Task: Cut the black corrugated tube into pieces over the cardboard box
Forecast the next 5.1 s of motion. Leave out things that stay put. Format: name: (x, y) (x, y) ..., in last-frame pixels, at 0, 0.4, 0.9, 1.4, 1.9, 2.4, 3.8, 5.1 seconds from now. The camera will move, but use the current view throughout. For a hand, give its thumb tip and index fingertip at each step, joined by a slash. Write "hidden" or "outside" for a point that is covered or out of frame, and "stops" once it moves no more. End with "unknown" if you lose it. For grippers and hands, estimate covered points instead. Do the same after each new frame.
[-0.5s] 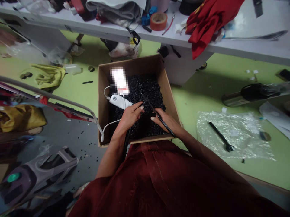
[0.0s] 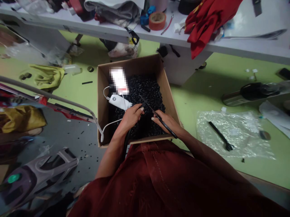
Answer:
black corrugated tube: (126, 139) (126, 139) (126, 140) (126, 144) (127, 146) (130, 135) hidden hidden
left hand: (143, 108)/(145, 107) (143, 109)/(145, 110) (142, 110)/(145, 111) (144, 111)/(146, 113) (142, 106)/(143, 106) (136, 101)/(141, 102) (140, 106)/(138, 96) (138, 110)/(139, 107)
right hand: (153, 119)/(154, 118) (153, 119)/(154, 118) (152, 119)/(153, 118) (152, 118)/(154, 119) (153, 117)/(153, 119) (154, 114)/(154, 115) (152, 118)/(151, 110) (149, 122)/(150, 111)

